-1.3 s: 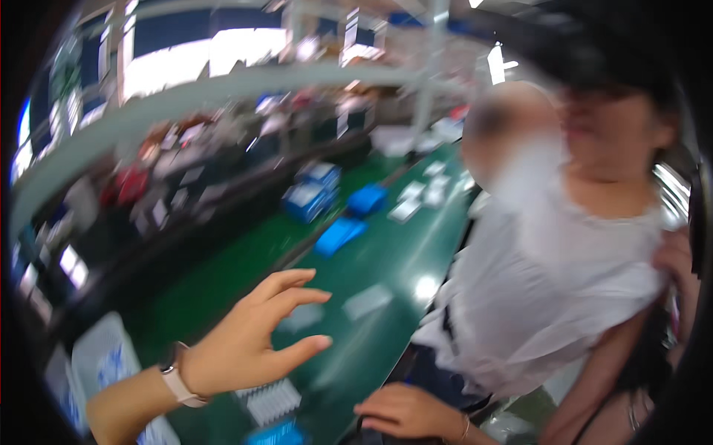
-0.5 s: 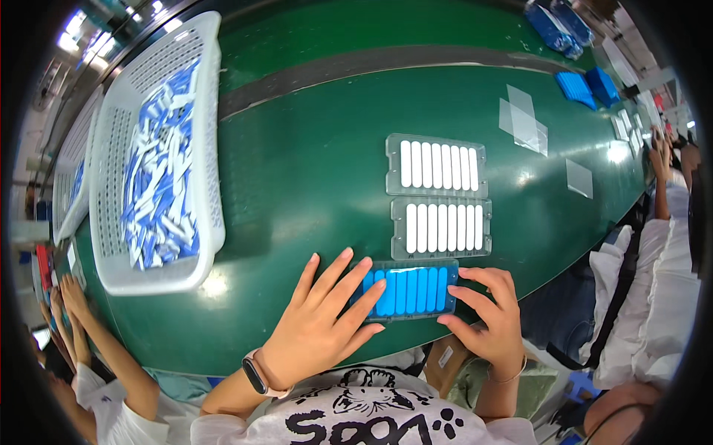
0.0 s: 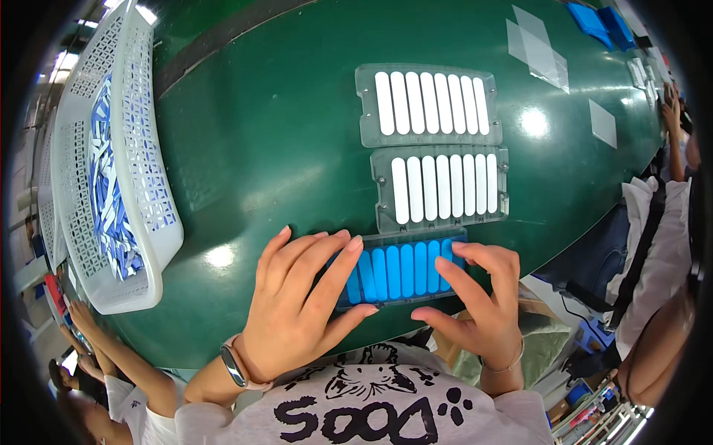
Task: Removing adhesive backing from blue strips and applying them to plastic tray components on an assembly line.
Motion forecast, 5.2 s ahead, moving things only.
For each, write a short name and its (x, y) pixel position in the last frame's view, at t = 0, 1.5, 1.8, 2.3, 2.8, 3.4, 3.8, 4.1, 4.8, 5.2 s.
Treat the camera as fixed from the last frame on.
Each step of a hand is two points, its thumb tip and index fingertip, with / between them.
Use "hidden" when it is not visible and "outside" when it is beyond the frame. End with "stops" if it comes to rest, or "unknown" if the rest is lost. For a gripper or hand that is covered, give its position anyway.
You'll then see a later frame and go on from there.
blue adhesive sheet with strips: (399, 270) (404, 249) (404, 249) (399, 266) (396, 262) (434, 308) stops
clear plastic tray: (399, 271) (404, 249) (404, 249) (399, 268) (391, 261) (415, 292) (436, 320) stops
left hand: (360, 312)/(357, 249) (438, 358)/(465, 260) (440, 343)/(470, 249) (314, 320)/(299, 275) (321, 323)/(338, 279) (533, 396)/(576, 386) unknown
right hand: (424, 306)/(442, 260) (508, 246)/(521, 216) (511, 268)/(520, 239) (355, 327)/(362, 298) (339, 316)/(347, 300) (564, 414)/(568, 425) unknown

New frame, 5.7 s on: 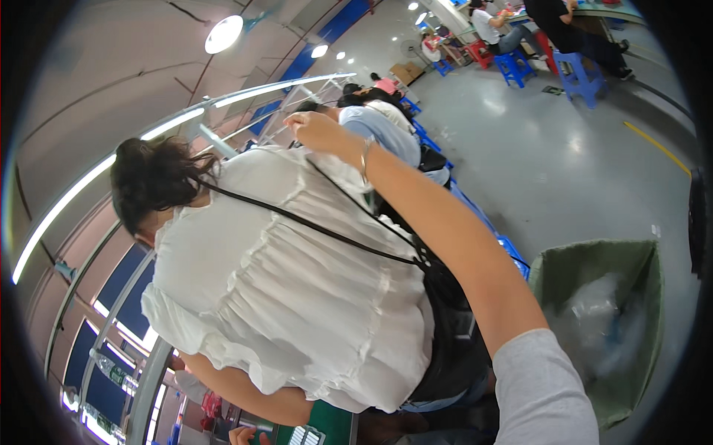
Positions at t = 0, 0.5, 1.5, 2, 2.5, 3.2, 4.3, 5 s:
black cable with pink clip and small device: (329, 178) (283, 216) (321, 205) (325, 179) (332, 190) (306, 178) (392, 204) (414, 340)
left hand: (262, 439)/(255, 431) outside/(238, 440) outside outside (227, 425)/(210, 416) (274, 210)/(256, 189) (266, 301)/(251, 245) outside
right hand: (285, 134)/(289, 137) (281, 188)/(325, 214) (286, 183)/(314, 183) (289, 154)/(295, 161) (318, 146)/(336, 171) (288, 163)/(298, 179) (383, 183)/(402, 219) (434, 353)/(435, 335)

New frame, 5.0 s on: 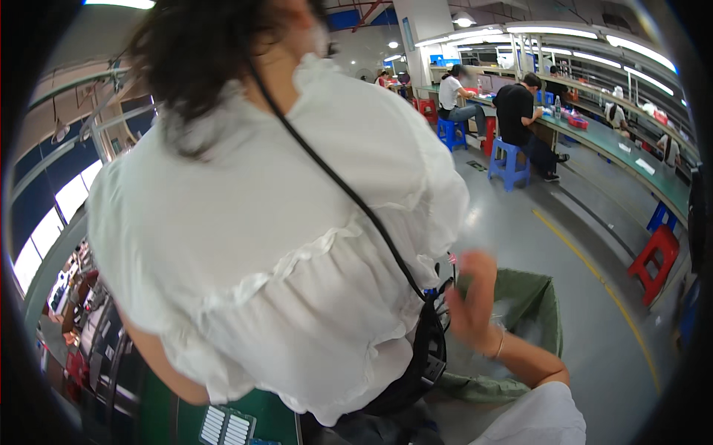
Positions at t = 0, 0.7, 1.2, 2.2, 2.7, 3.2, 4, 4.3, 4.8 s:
blue adhesive sheet with strips: outside outside outside outside outside outside outside outside (221, 441)
clear plastic tray: outside outside outside outside outside outside (254, 441) stops
left hand: outside outside outside outside outside outside outside/(224, 431) (187, 444)/(235, 431) outside
right hand: (448, 286)/(459, 265) (294, 444)/(285, 443) (284, 433)/(273, 419) (274, 431)/(257, 426) outside outside outside outside (224, 419)/(223, 415)

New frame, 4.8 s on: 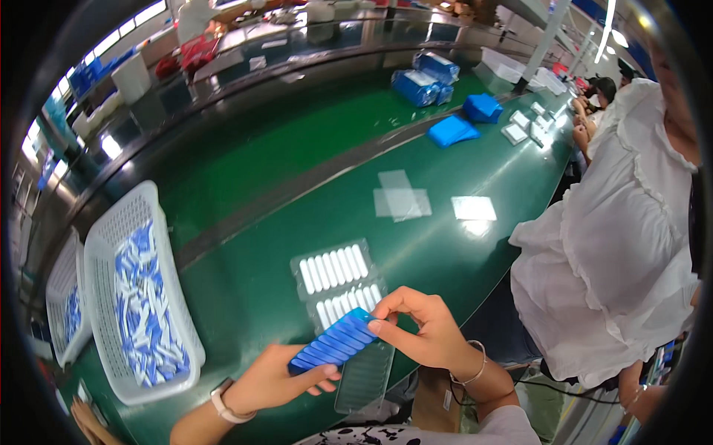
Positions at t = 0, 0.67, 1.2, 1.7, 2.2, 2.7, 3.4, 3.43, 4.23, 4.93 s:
blue adhesive sheet with strips: (335, 343) (451, 127) stops
clear plastic tray: (365, 378) (365, 378) (365, 378) hidden hidden hidden (428, 288) (436, 293) (292, 285) outside
plain blue film sheet: hidden hidden hidden hidden hidden (479, 78) (495, 282) (478, 261) (400, 305) outside
left hand: (334, 372)/(338, 366) (331, 349)/(331, 321) (362, 402)/(373, 375) (384, 394)/(391, 376) (389, 386)/(404, 364) (386, 392)/(407, 361) (425, 340)/(440, 307) (420, 340)/(433, 303) (351, 329)/(341, 267) (362, 346)/(343, 287)
right hand: (374, 328)/(376, 321) (442, 145)/(441, 140) (486, 133)/(490, 126) (472, 117)/(471, 116) (472, 112)/(472, 112) (490, 86)/(493, 81) (468, 230)/(458, 212) (457, 273)/(452, 240) (337, 318)/(314, 257) outside

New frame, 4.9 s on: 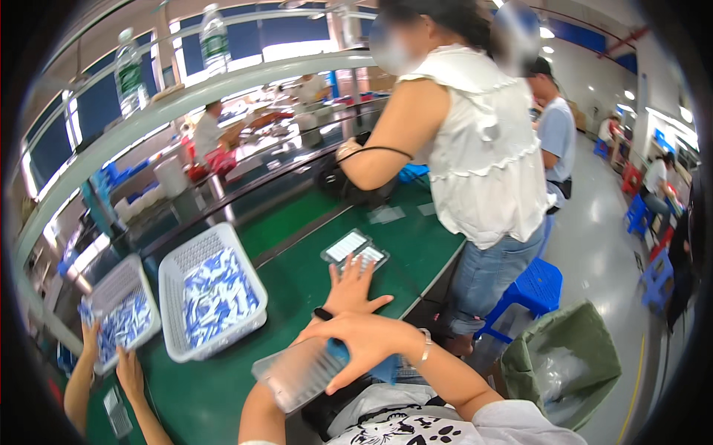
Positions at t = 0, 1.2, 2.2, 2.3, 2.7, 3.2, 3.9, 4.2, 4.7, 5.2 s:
clear plastic tray: (301, 372) (445, 181) (481, 181) stops
plain blue film sheet: (381, 368) (465, 216) (397, 262) (398, 267) (296, 304) (302, 302) hidden hidden hidden (360, 285)
black cable with pink clip and small device: hidden (403, 238) (403, 238) (403, 238) (487, 313) (466, 315) (466, 315) (466, 315) (408, 371) (450, 289)
left hand: (390, 301)/(369, 260) (442, 292)/(445, 274) (402, 270)/(389, 254) (399, 276)/(393, 271) (285, 272)/(299, 281) (302, 273)/(299, 276) (291, 258)/(292, 261) (299, 261)/(298, 263) (301, 259)/(295, 262) (375, 283)/(328, 251)
right hand: (335, 388)/(306, 340) (443, 195)/(464, 193) (420, 251)/(410, 248) (420, 257)/(411, 254) (499, 310)/(506, 312) (413, 361)/(418, 359) (475, 357)/(478, 352) (488, 422)/(484, 420) (445, 350)/(444, 354) (486, 277)/(483, 278)

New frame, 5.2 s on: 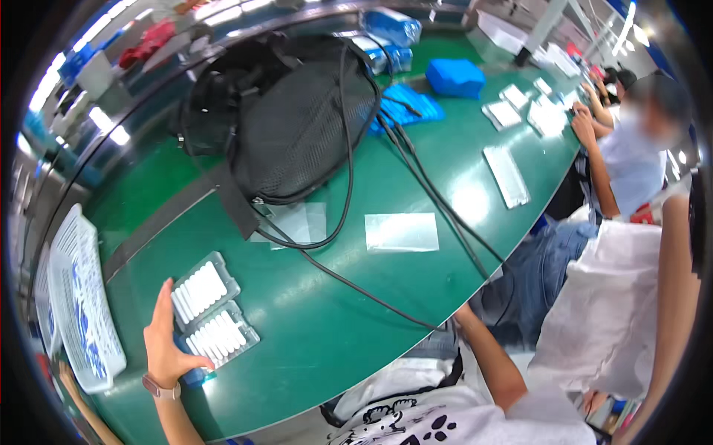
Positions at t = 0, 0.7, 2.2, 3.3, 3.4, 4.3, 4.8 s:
plain blue film sheet: (197, 375) (268, 408) (250, 361) (433, 318) (313, 137) (203, 371) (278, 366)
clear tray of white strips: (200, 290) (200, 290) (200, 290) (200, 290) (200, 290) (200, 290) (260, 277)
clear tray of white strips: (219, 338) (219, 338) (219, 338) (219, 338) (219, 338) (219, 338) (297, 371)
black cable with pink clip: hidden hidden (611, 47) (527, 211) (497, 113) (245, 157) (223, 165)
black cable with pink clip and small device: (384, 304) (461, 303) (468, 261) (566, 222) (581, 188) (196, 120) (200, 116)
left hand: (220, 370)/(167, 287) (288, 396)/(238, 321) (248, 327)/(212, 288) (530, 220)/(499, 194) outside/(321, 8) (199, 316)/(189, 319) (282, 305)/(229, 293)
right hand: (443, 302)/(439, 296) (459, 297)/(524, 280) (496, 276)/(455, 260) (583, 241)/(567, 231) (600, 209)/(579, 199) (216, 118)/(227, 108) (326, 384)/(274, 348)

